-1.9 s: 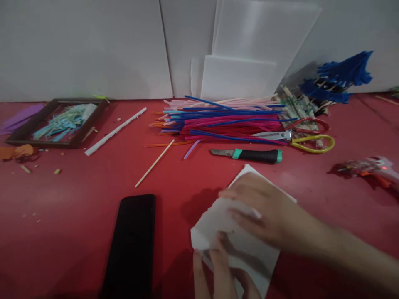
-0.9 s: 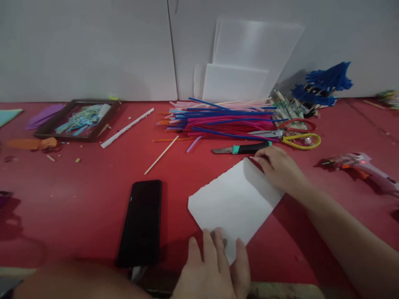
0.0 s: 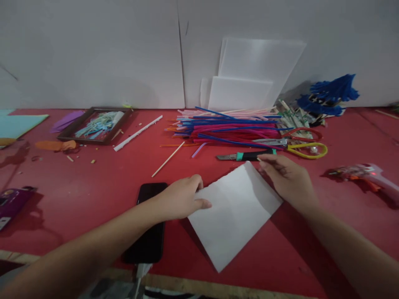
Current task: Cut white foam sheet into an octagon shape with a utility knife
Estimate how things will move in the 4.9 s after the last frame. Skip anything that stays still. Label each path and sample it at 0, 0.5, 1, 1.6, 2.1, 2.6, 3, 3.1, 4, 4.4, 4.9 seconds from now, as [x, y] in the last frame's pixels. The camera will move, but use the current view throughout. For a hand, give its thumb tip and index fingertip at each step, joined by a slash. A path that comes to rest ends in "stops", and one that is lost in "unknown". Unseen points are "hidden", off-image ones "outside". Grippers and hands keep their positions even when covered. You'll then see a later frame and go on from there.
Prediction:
white foam sheet: [233, 211] [216, 154] [228, 172] [222, 207] [224, 203] stops
short wooden stick piece: [260, 160] [284, 162] hidden hidden [242, 198] [236, 210] [231, 220] stops
left hand: [210, 205]/[201, 195] [195, 167]/[192, 163] [207, 184]/[201, 177] [207, 208]/[195, 162] [233, 251]/[234, 233] [244, 258]/[246, 252] unknown
right hand: [261, 162]/[257, 158] [284, 155]/[281, 155] [252, 171]/[247, 177] [243, 193]/[247, 198] [246, 197]/[237, 195] [234, 217]/[227, 223] [237, 217]/[235, 226] [236, 216]/[235, 226] [238, 214]/[235, 225] [238, 213]/[233, 224] [238, 213]/[236, 222]

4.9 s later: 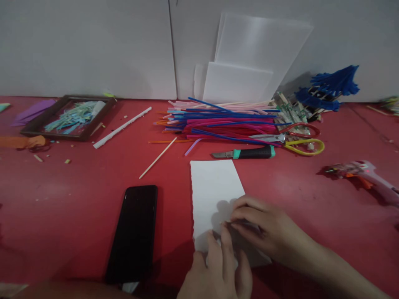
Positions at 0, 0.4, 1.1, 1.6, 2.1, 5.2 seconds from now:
left hand: [231, 261]/[236, 249] [234, 263]/[237, 249] [234, 263]/[238, 248] [237, 260]/[236, 246] [231, 254]/[234, 248] [232, 259]/[234, 262]
right hand: [235, 218]/[233, 228] [237, 217]/[236, 230] [236, 218]/[237, 232] [246, 185]/[243, 178] [238, 157]/[233, 150] unknown

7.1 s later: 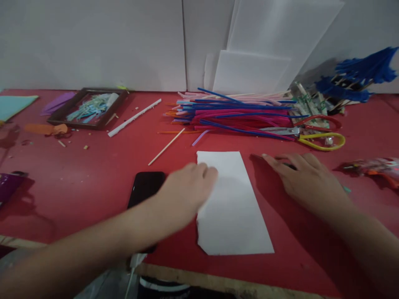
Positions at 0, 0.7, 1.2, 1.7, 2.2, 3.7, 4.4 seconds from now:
long wooden stick: [166, 146] [166, 146] [203, 151] [232, 222] [239, 224] [244, 225] [245, 225]
left hand: [196, 183]/[204, 187] [174, 143]/[169, 140] [193, 154]/[191, 157] [240, 247]/[244, 239] [236, 268]/[238, 250] [243, 261]/[243, 253] [246, 266]/[246, 251]
right hand: [283, 170]/[262, 156] [276, 167]/[260, 157] [270, 176]/[263, 160] [261, 218]/[246, 218] [257, 224]/[247, 228] [262, 223]/[251, 227] [262, 225]/[252, 228]

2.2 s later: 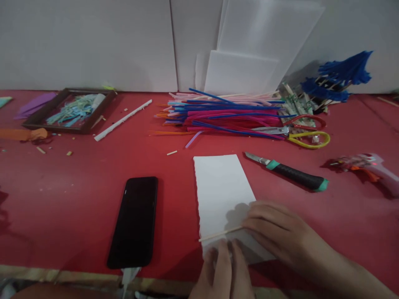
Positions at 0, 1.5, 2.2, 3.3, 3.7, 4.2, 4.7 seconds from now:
left hand: [235, 273]/[236, 254] [242, 266]/[241, 257] [245, 270]/[244, 255] [246, 269]/[248, 254] [247, 271]/[248, 254] [245, 272]/[249, 255] [248, 275]/[249, 253]
right hand: [254, 227]/[243, 231] [258, 226]/[248, 230] [258, 227]/[249, 231] [254, 222]/[252, 229] [254, 225]/[256, 236] [258, 225]/[256, 235] [293, 187]/[290, 176]

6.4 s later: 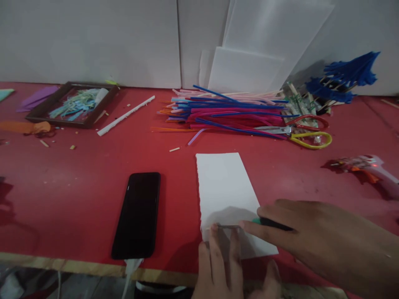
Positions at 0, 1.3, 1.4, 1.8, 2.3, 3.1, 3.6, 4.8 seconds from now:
white foam sheet: [227, 203] [227, 203] [227, 203] [227, 202] [222, 190] [219, 187] stops
black and green utility knife: [277, 225] [323, 182] [325, 180] [320, 193] stops
long wooden stick: hidden [243, 223] [240, 221] [248, 244] [237, 239] [231, 224] stops
left hand: [238, 266]/[239, 243] [244, 266]/[267, 250] [245, 264]/[252, 241] [226, 255]/[234, 254] [225, 268]/[230, 250] outside/[235, 257] [239, 290]/[237, 255] [237, 291]/[225, 249]

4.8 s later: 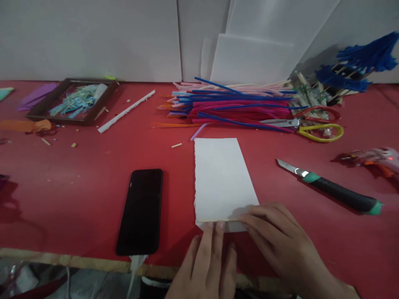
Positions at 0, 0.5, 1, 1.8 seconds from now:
left hand: [242, 286]/[230, 244] [239, 289]/[231, 246] [247, 287]/[235, 245] [246, 284]/[237, 242]

